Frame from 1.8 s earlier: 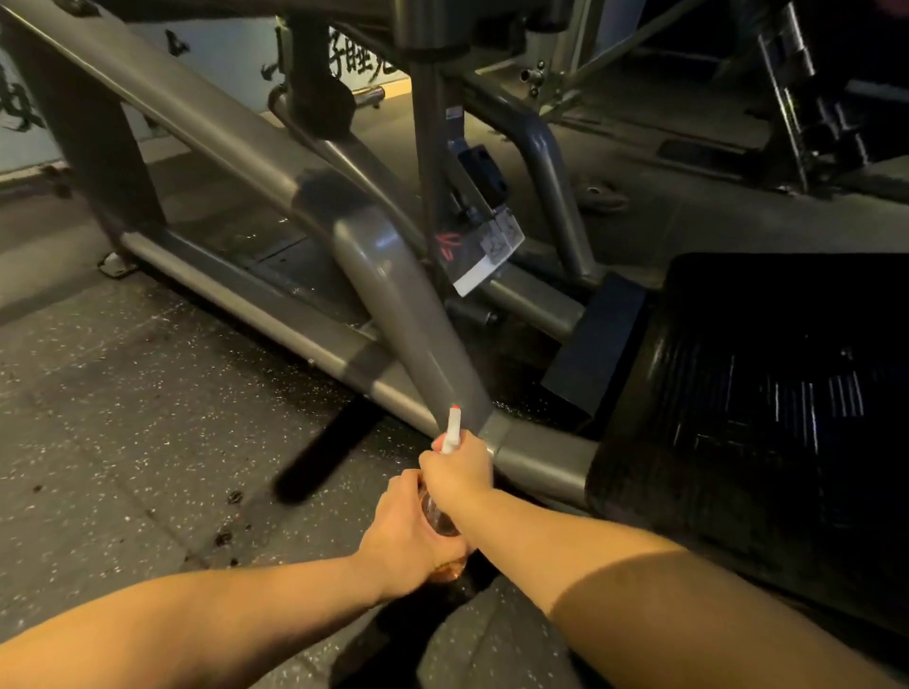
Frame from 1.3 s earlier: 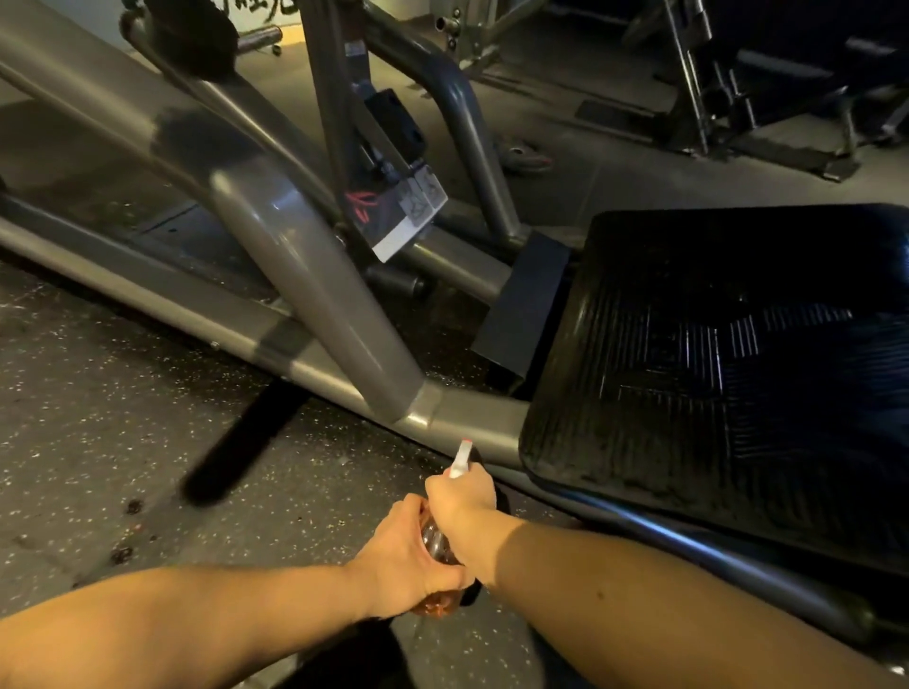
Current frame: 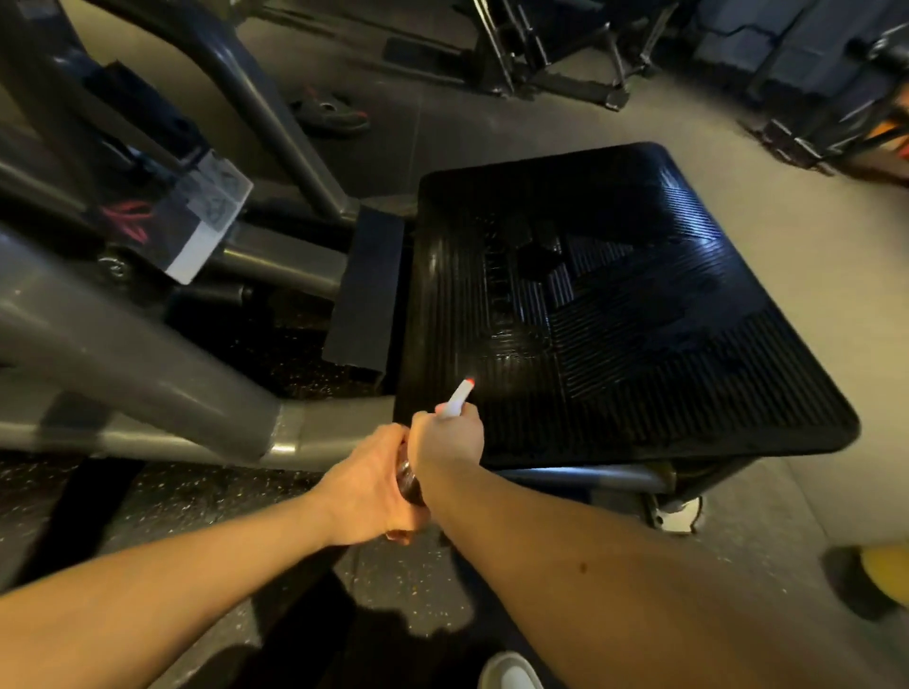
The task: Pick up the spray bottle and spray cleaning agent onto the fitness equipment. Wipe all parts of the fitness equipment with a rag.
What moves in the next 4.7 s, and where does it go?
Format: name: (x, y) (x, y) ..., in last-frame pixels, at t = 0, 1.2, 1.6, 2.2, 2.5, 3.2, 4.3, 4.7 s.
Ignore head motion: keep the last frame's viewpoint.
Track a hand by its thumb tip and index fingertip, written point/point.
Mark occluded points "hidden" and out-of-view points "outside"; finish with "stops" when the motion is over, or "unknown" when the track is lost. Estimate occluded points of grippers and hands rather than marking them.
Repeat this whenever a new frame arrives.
spray bottle with white and red nozzle: (420, 463) (529, 366) (399, 428) hidden hidden hidden hidden hidden
left hand: (437, 532)/(422, 454) (564, 414)/(511, 360) (458, 462)/(378, 420) unknown
right hand: (432, 409)/(445, 405) (501, 327)/(507, 318) (356, 393)/(383, 371) unknown

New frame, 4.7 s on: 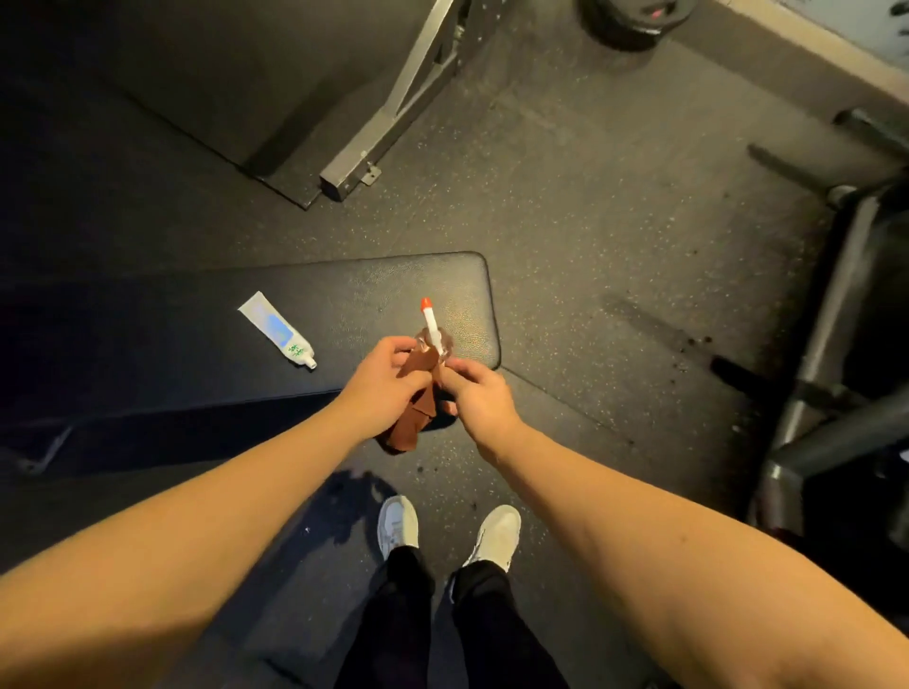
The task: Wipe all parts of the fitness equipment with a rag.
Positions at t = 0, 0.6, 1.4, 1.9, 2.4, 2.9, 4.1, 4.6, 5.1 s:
dark brown rag: (415, 398) (749, 528) outside hidden hidden hidden outside outside hidden
left hand: (425, 375)/(420, 346) (815, 468)/(805, 462) outside unknown
right hand: (436, 377)/(434, 373) (781, 517)/(787, 509) outside unknown

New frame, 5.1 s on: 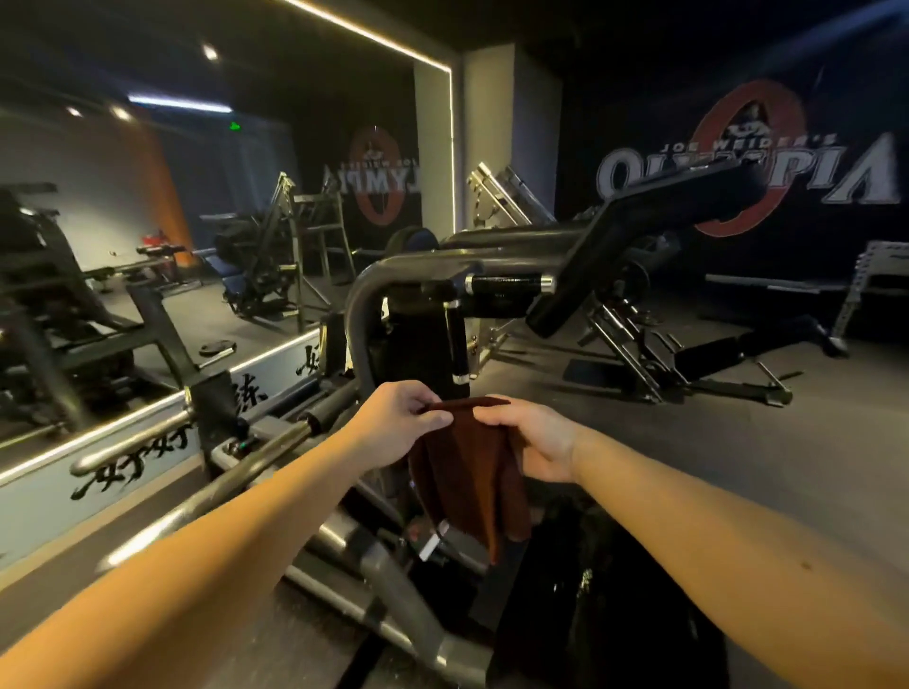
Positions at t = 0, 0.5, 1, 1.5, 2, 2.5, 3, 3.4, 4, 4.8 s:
dark brown rag: (470, 472) (483, 351) (494, 278) (504, 261) (502, 287) (507, 288) (515, 291) (499, 286) (490, 279) (473, 313)
left hand: (450, 413)/(444, 413) (464, 297)/(464, 304) (452, 272)/(452, 267) (457, 273)/(453, 269) (455, 273)/(453, 266) stops
right hand: (474, 415)/(454, 415) (488, 316)/(474, 311) (482, 240)/(475, 233) (506, 229)/(500, 210) (497, 277)/(484, 261) (513, 281)/(501, 271) (520, 283)/(507, 275) (489, 277)/(477, 269) (488, 285)/(482, 273) (480, 298)/(497, 291)

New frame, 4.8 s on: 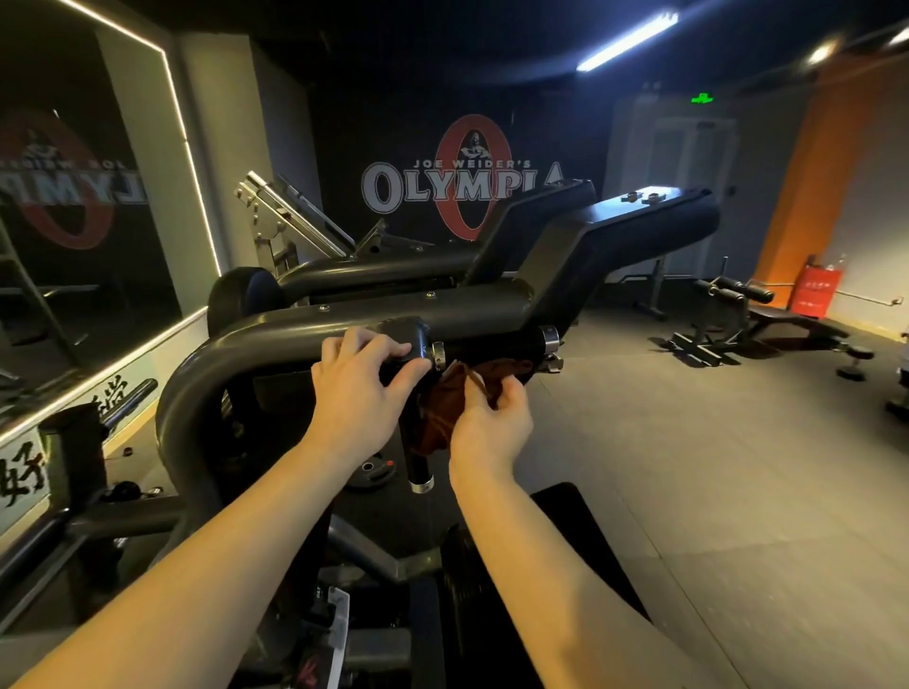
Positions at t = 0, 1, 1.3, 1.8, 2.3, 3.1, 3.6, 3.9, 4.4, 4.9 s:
dark brown rag: (459, 402) (444, 332) (413, 341) (416, 354) (475, 453) (418, 452) (415, 437) (442, 494) (419, 483) (372, 444)
left hand: (422, 359)/(407, 344) (396, 380)/(379, 344) (391, 382)/(372, 361) (388, 385)/(337, 344) (392, 382)/(385, 345) (392, 384)/(390, 356) (392, 384)/(391, 355) (391, 391)/(383, 351) (423, 480)/(397, 436) (371, 427)/(354, 402)
right hand: (469, 380)/(484, 363) (436, 318)/(415, 296) (394, 321)/(378, 322) (384, 332)/(367, 333) (476, 409)/(468, 393) (424, 441)/(424, 416) (422, 419)/(418, 397) (436, 488)/(431, 468) (427, 467)/(401, 457) (447, 378)/(427, 355)

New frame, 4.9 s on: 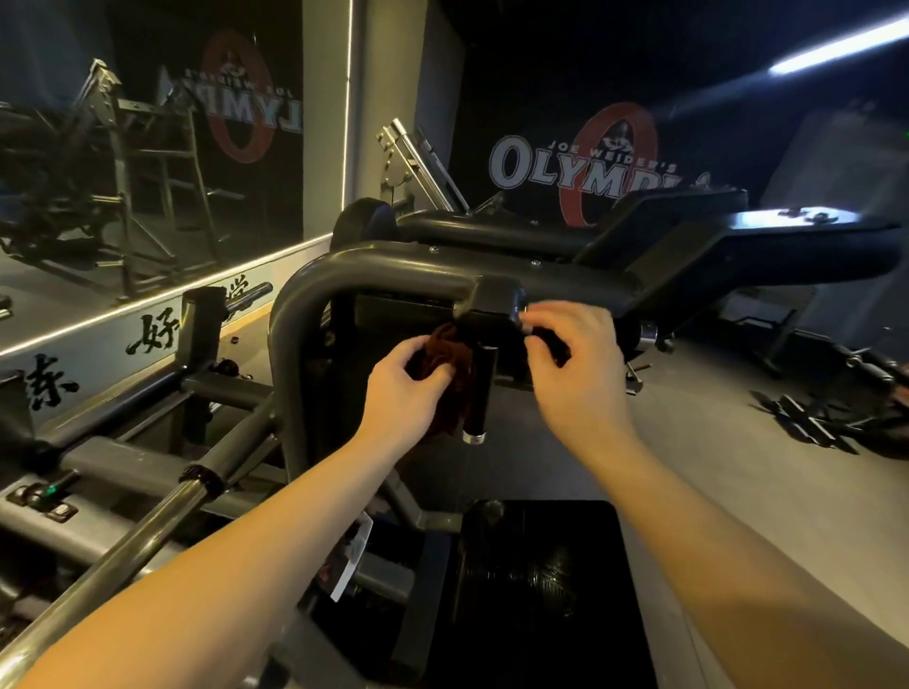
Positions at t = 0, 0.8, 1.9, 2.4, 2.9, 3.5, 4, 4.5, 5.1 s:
dark brown rag: (446, 378) (458, 440) (443, 440) (504, 443) (492, 408) (500, 410) (502, 468) (472, 443) (460, 388)
left hand: (450, 363)/(441, 336) (467, 435)/(478, 414) (454, 436)/(444, 421) (457, 404)/(469, 397) (493, 376)/(490, 357) (492, 377)/(485, 375) (488, 420)/(470, 409) (479, 427)/(469, 396) (473, 374)/(482, 352)
right hand: (535, 337)/(523, 309) (501, 335)/(502, 298) (502, 437)/(498, 399) (522, 421)/(515, 408) (503, 398)/(493, 375) (511, 384)/(501, 365) (507, 443)/(510, 426) (490, 421)/(468, 406) (495, 424)/(493, 390)

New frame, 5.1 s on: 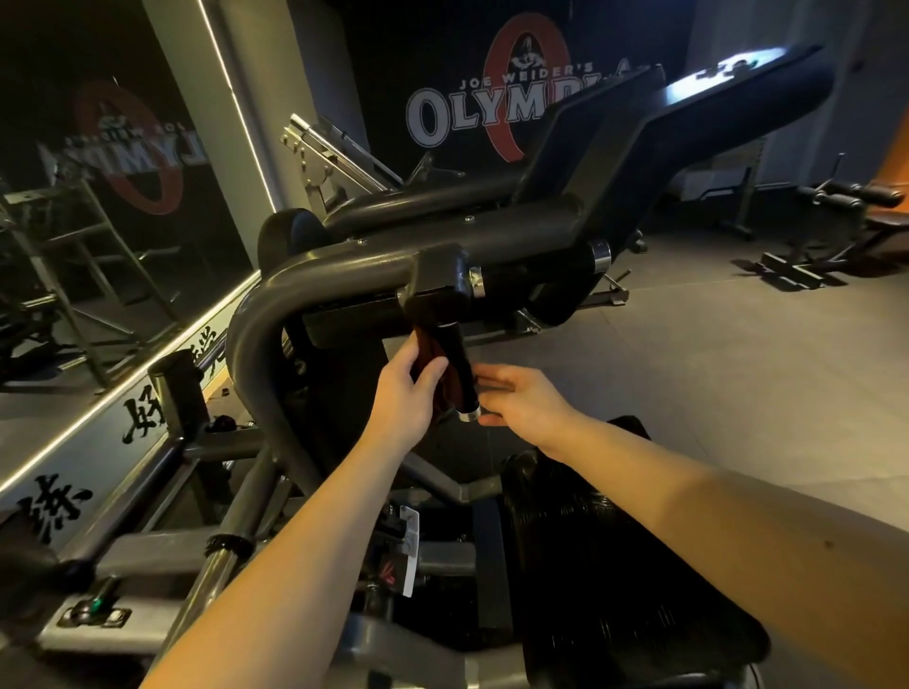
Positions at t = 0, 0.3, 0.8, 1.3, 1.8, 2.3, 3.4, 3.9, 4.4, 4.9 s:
dark brown rag: (435, 375) (439, 398) (475, 421) (523, 278) (477, 270) (469, 291) (634, 262) (592, 284) (504, 315) (600, 300)
left hand: (442, 357)/(444, 332) (450, 402)/(450, 369) (488, 403)/(490, 364) (425, 281)/(414, 255) (416, 304)/(408, 280) (415, 302)/(406, 280) (504, 265)/(509, 246) (493, 267)/(499, 249) (480, 249)/(490, 251) (489, 258)/(496, 269)
right hand: (482, 397)/(470, 363) (482, 404)/(472, 367) (508, 370)/(472, 366) (523, 238)/(515, 179) (440, 241)/(433, 242) (435, 251)/(444, 257) (638, 232)/(634, 225) (605, 267)/(612, 268) (511, 298)/(515, 298) (620, 267)/(628, 270)

